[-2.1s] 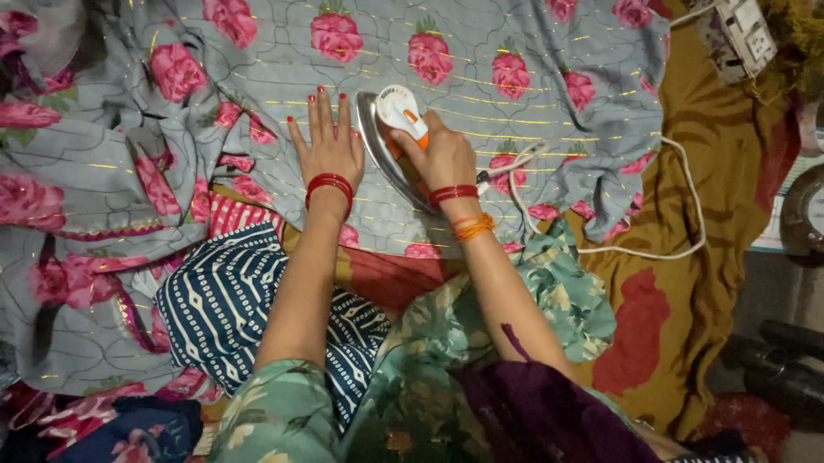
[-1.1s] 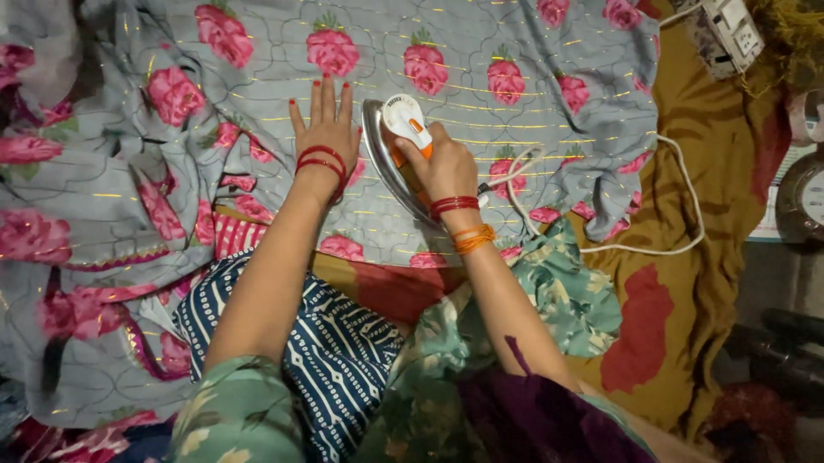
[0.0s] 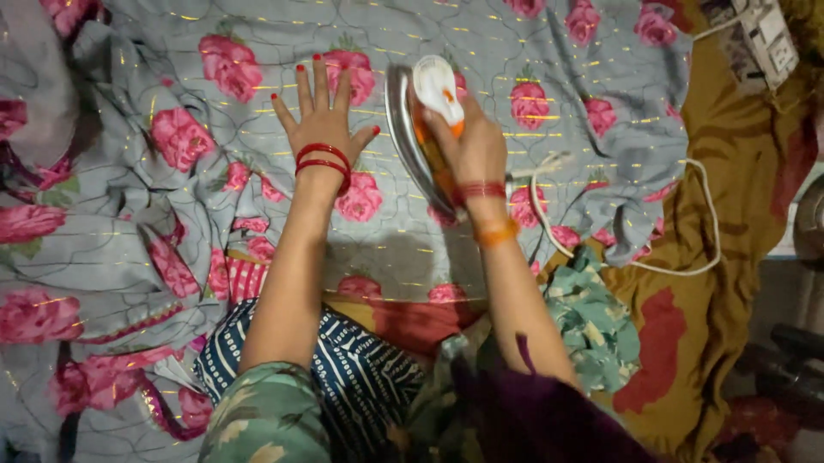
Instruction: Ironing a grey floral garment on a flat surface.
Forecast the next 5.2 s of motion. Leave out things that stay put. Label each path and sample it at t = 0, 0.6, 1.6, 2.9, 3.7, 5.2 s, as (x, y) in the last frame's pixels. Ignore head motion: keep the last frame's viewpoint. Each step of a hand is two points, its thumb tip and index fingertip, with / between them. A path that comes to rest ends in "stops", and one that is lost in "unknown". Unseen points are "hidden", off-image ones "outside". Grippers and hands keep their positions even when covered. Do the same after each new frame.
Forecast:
orange and white electric iron: (433, 136) (432, 60) (425, 141) (444, 168) (474, 116) (475, 203)
left hand: (377, 132)/(347, 66) (375, 134)/(336, 64) (457, 142)/(417, 104) (471, 166)/(446, 137) (503, 99)/(473, 83) (506, 212)/(483, 185)
right hand: (426, 111)/(456, 103) (426, 18)/(460, 21) (476, 146)/(467, 127) (509, 153)/(533, 116) (512, 158)/(532, 124) (535, 185)/(560, 159)

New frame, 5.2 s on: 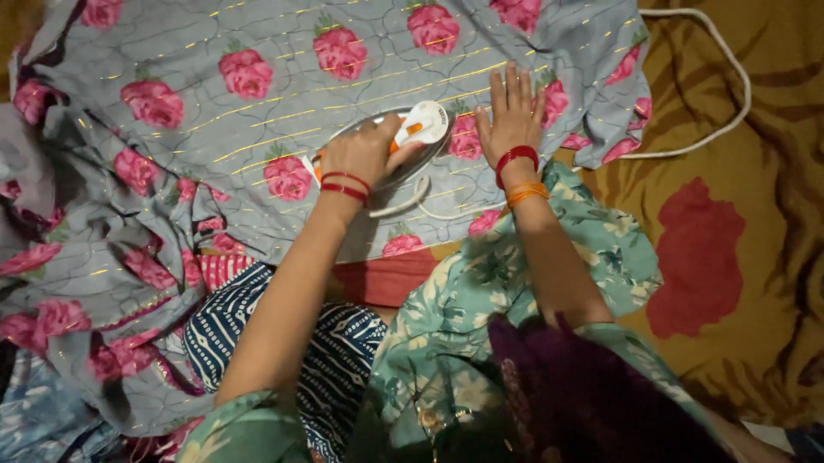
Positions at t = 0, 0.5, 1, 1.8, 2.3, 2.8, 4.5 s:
orange and white electric iron: (384, 148) (381, 178) (395, 168) (405, 182) (415, 152) (398, 116) (344, 8)
left hand: (418, 146)/(392, 127) (423, 174)/(401, 153) (439, 157)/(414, 138) (436, 164)/(413, 146) (389, 121)/(380, 118) (338, 188)/(307, 122) (335, 178)/(314, 114)
right hand: (476, 108)/(495, 69) (479, 115)/(499, 75) (484, 114)/(505, 78) (484, 114)/(506, 78) (448, 112)/(458, 94) (397, 76)/(425, 62) outside

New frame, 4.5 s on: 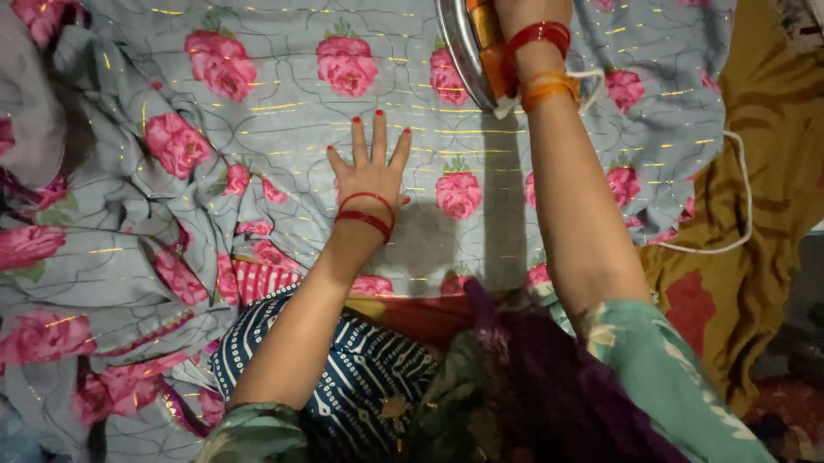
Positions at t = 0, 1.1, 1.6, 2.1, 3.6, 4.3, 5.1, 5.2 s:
orange and white electric iron: (487, 36) hidden (479, 173) (442, 119) (397, 159) (365, 135) (435, 194) (438, 164)
left hand: (406, 203)/(406, 130) (389, 182)/(377, 115) (376, 173)/(366, 110) (380, 173)/(367, 108) (325, 134)/(314, 103) (314, 124)/(295, 70) (369, 159)/(371, 97) (369, 162)/(370, 98)

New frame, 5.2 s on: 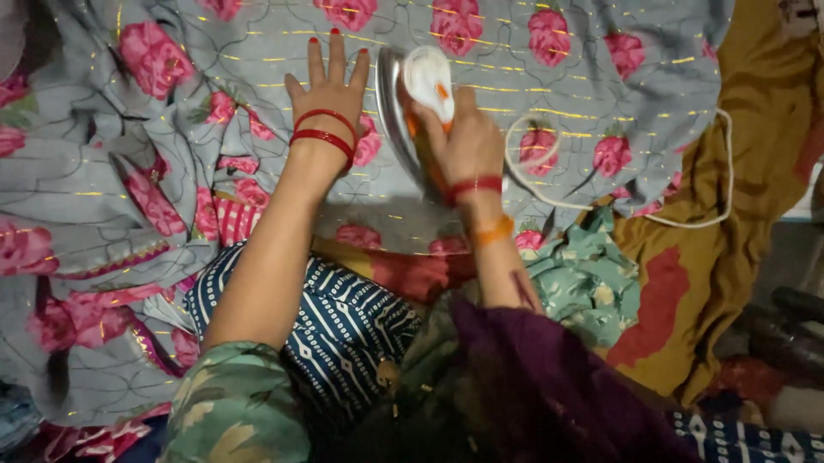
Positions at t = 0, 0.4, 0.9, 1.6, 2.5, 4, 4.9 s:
orange and white electric iron: (425, 121) (455, 132) (476, 137) (521, 160) (533, 141) (479, 176) (465, 232)
left hand: (354, 121)/(359, 50) (372, 126)/(366, 55) (409, 144)/(412, 78) (409, 145)/(412, 76) (407, 147)/(412, 79) (399, 157)/(385, 113) (375, 175)/(342, 140)
right hand: (417, 106)/(452, 101) (453, 107)/(488, 105) (477, 121)/(509, 126) (523, 133)/(550, 137) (539, 113)/(569, 119) (476, 157)/(507, 149) (450, 232)/(475, 203)

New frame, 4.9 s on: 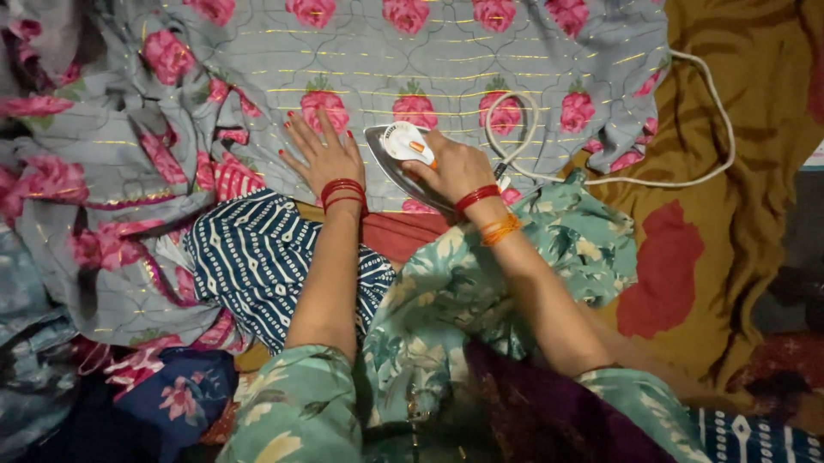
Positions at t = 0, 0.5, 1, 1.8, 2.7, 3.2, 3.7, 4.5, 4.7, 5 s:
orange and white electric iron: (420, 166) (415, 134) (431, 105) (489, 107) (504, 102) (499, 120) (502, 165) (810, 195) (797, 210) (792, 207)
left hand: (349, 135)/(316, 105) (353, 135)/(323, 103) (385, 132)/(366, 92) (406, 143)/(393, 101) (402, 143)/(393, 101) (405, 144)/(395, 102) (412, 175)/(404, 137) (406, 179)/(398, 141) (408, 175)/(397, 137) (416, 168)/(399, 132)
right hand: (403, 163)/(429, 140) (404, 119)/(434, 108) (424, 89)/(455, 90) (481, 84)/(511, 86) (497, 83)/(526, 83) (490, 100)/(522, 85) (487, 155)/(490, 138) (780, 205)/(808, 212) (764, 225)/(787, 235) (759, 220)/(778, 229)

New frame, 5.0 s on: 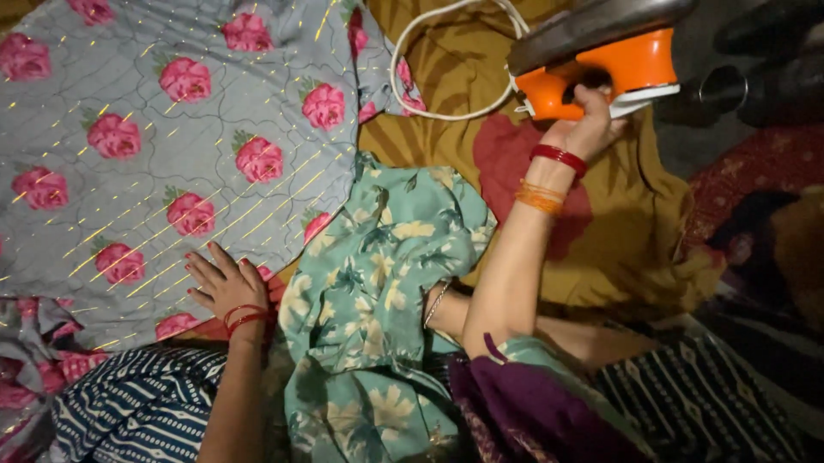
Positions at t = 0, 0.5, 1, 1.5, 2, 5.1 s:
orange and white electric iron: (595, 62) outside outside outside outside outside
grey garment with pink roses: (84, 230) (84, 230) (84, 230) (84, 230) (84, 230) (49, 210)
left hand: (246, 260)/(210, 242) (313, 169)/(287, 140) (320, 168)/(295, 139) (326, 163)/(300, 133) (313, 168)/(283, 133) (179, 162)/(169, 159)
right hand: (587, 90)/(614, 84) outside outside outside (333, 65)/(334, 32) unknown

